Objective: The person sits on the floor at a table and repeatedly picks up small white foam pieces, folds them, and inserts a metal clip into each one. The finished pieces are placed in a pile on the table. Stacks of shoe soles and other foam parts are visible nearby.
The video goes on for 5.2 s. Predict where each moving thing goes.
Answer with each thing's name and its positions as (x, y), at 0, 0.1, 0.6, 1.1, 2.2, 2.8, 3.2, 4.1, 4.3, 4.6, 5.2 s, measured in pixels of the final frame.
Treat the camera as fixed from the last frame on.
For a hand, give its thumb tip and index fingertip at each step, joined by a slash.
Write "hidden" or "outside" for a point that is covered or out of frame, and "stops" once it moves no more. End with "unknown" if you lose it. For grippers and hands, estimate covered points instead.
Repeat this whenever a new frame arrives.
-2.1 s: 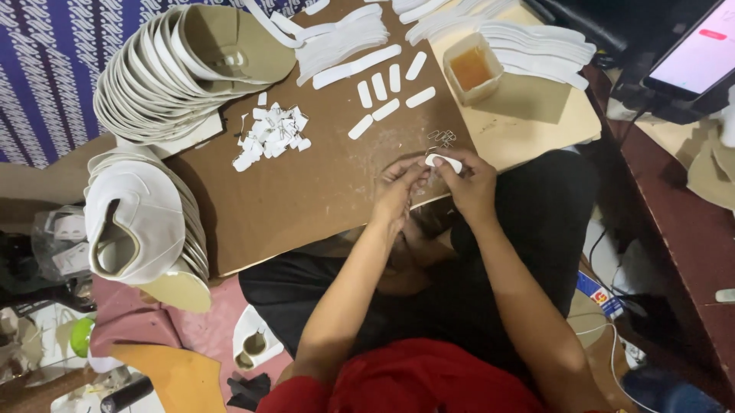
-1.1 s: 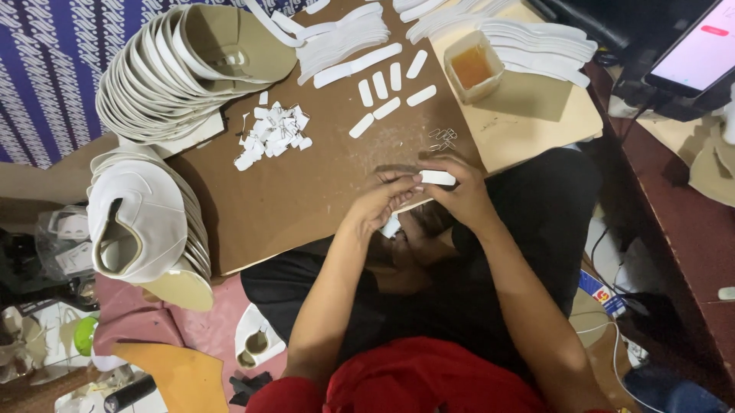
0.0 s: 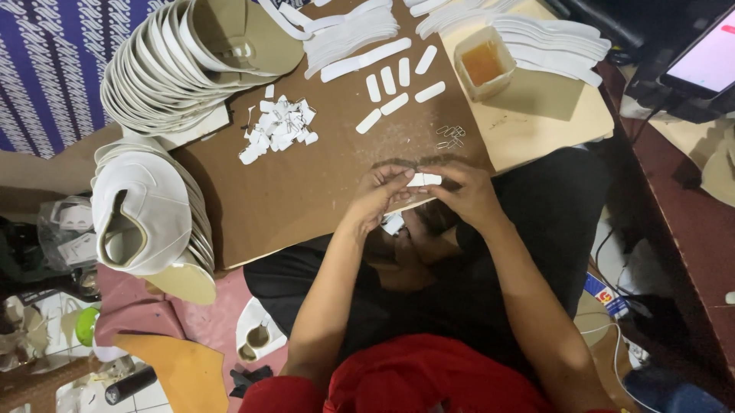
left hand: (417, 171)/(416, 171) (419, 167)/(419, 171) (422, 178)/(416, 163) (424, 178)/(422, 171) (421, 172)/(416, 171) (424, 179)/(420, 176) (419, 184)/(406, 174) (421, 190)/(413, 173) (421, 188)/(414, 174) (413, 183)/(403, 173) (417, 181)/(415, 177)
right hand: (420, 188)/(421, 168) (422, 189)/(421, 170) (427, 178)/(429, 162) (430, 176)/(435, 160) (432, 176)/(432, 167) (428, 180)/(432, 169) (433, 182)/(435, 178) (429, 184)/(431, 176) (428, 184)/(430, 176) (426, 181)/(430, 175) (420, 182)/(422, 175)

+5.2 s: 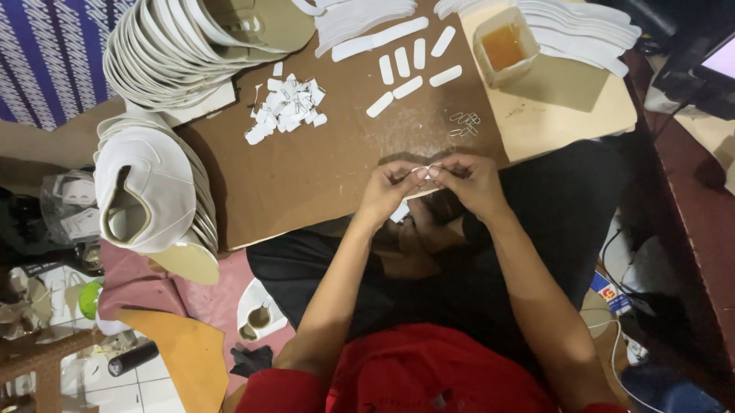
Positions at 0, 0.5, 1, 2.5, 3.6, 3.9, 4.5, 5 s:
small white foam strip: (424, 171) (412, 167) (404, 158) (397, 158) (387, 151) (392, 163) (381, 155) (378, 158)
left hand: (427, 170)/(424, 166) (419, 167)/(418, 165) (388, 152)/(399, 155) (391, 152)/(394, 156) (389, 154)/(387, 153) (385, 163)/(389, 160) (390, 157)/(389, 158) (390, 152)/(388, 154)
right hand: (430, 172)/(433, 165) (419, 175)/(426, 153) (411, 151)/(423, 134) (397, 154)/(408, 130) (391, 162)/(404, 134) (389, 151)/(401, 140) (394, 155)/(402, 136) (397, 159)/(408, 131)

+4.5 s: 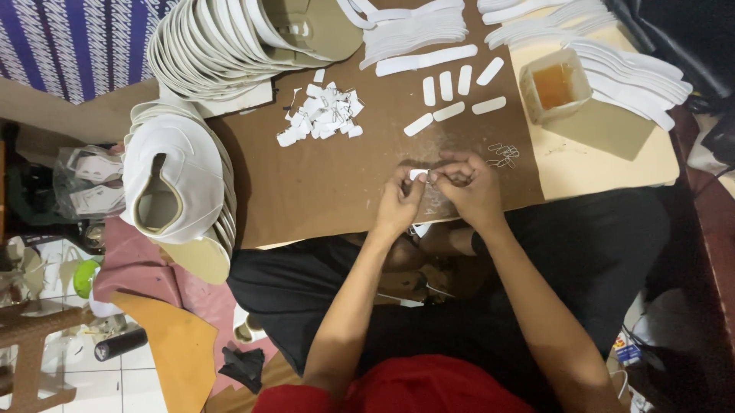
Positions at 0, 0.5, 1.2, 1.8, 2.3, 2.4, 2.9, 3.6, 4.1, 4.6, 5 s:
small white foam strip: (417, 174) (415, 177) (322, 118) hidden hidden hidden hidden hidden hidden hidden hidden
small white foam strip: (428, 91) (428, 91) (428, 91) (428, 91) (428, 91) (428, 91) (425, 88) (544, 150) (504, 162) (492, 162) (490, 161)
left hand: (424, 177)/(422, 178) (428, 172)/(424, 175) (341, 121)/(339, 123) (397, 131)/(394, 117) (419, 127)/(416, 119) (416, 118)/(416, 120) (430, 92)/(421, 83) (487, 154)/(491, 144) (483, 152)/(483, 148) (474, 156)/(474, 148) (479, 164)/(474, 149)
right hand: (433, 176)/(443, 158) (435, 181)/(450, 155) (431, 166)/(443, 143) (443, 162)/(451, 156) (483, 143)/(491, 149) (485, 145)/(491, 145) (508, 141)/(508, 137) (548, 145)/(560, 127) (500, 160)/(508, 152) (479, 159)/(488, 148) (483, 159)/(486, 151)

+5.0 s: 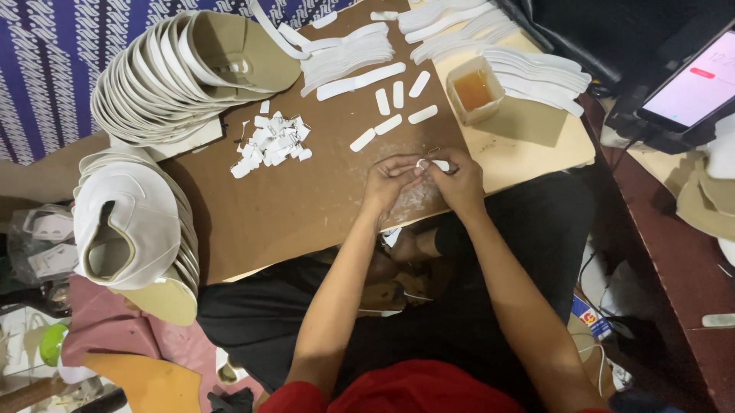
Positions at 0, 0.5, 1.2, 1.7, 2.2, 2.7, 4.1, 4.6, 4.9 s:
small white foam strip: (433, 165) (424, 173) (423, 184) (419, 180) (407, 173) stops
small metal loop clip: (419, 164) (412, 173) (415, 184) (417, 180) hidden hidden hidden hidden hidden
left hand: (423, 168)/(418, 156) (415, 174)/(414, 171) (412, 183)/(410, 182) (420, 181)/(414, 181) (424, 179)/(408, 165) (410, 181)/(403, 170) (407, 182)/(402, 173) (384, 176)/(383, 175) (390, 177)/(382, 179)
right hand: (425, 163)/(427, 156) (408, 190)/(411, 161) (410, 195)/(408, 176) (415, 190)/(411, 174) (413, 181)/(415, 171) (410, 186)/(411, 166) (415, 173)/(419, 167) (421, 169)/(424, 167) (420, 169)/(424, 168)

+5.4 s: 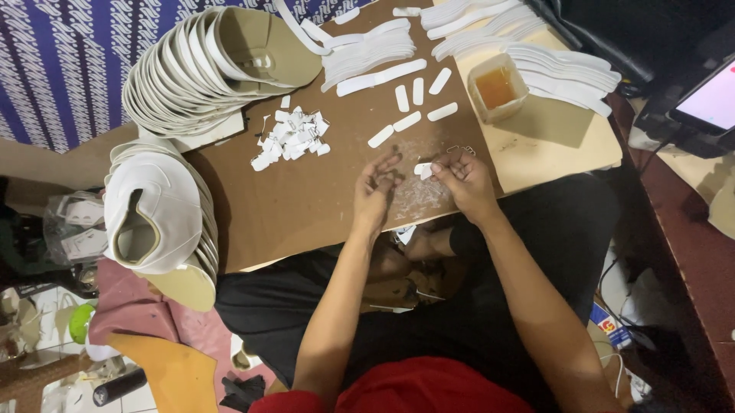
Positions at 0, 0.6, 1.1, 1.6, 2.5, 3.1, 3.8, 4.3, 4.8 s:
small white foam strip: (423, 170) (420, 171) (417, 176) (416, 183) (406, 180) (415, 182) (413, 178) (407, 179) (297, 140)
left hand: (394, 177)/(392, 153) (426, 178)/(417, 172) (416, 176)/(415, 173) (416, 179)/(416, 179) (421, 180)/(417, 178) (421, 180)/(417, 175) (414, 174)/(414, 175) (413, 174)/(416, 176) (303, 137)/(304, 132)
right hand: (433, 167)/(437, 164) (431, 168)/(436, 163) (426, 171)/(428, 170) (421, 178)/(422, 178) (417, 184)/(420, 169) (418, 182)/(422, 170) (422, 177)/(430, 167) (417, 182)/(425, 171) (417, 173)/(425, 159)

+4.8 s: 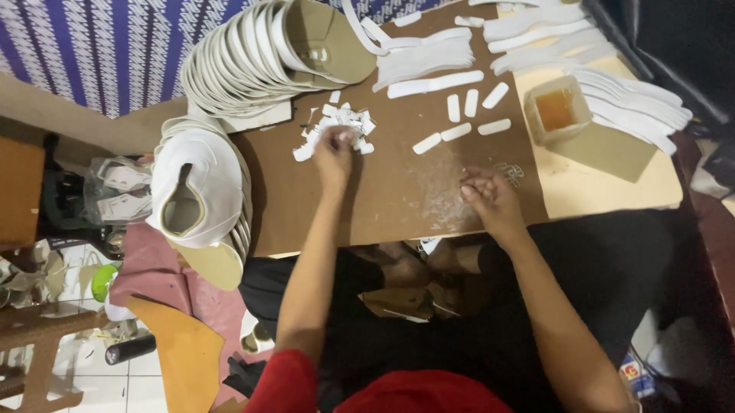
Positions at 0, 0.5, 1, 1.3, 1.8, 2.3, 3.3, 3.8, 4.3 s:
small white foam strip: (454, 108) (454, 108) (454, 108) (454, 108) (431, 93) (516, 186) (510, 175) (506, 176) (496, 176)
left hand: (348, 134)/(350, 130) (338, 123)/(321, 126) (431, 144)/(423, 135) (446, 107)/(452, 96) (435, 99)/(414, 75) (506, 184)/(500, 151) (488, 164)/(480, 152) (487, 176)/(488, 164) (487, 176)/(481, 166)
right hand: (459, 186)/(469, 173) (467, 176)/(476, 174) (504, 167)/(503, 180) (520, 158)/(502, 170) (560, 152)/(541, 158) (523, 169)/(526, 166) (502, 169)/(508, 163) (498, 174)/(504, 166) (481, 173)/(486, 163)

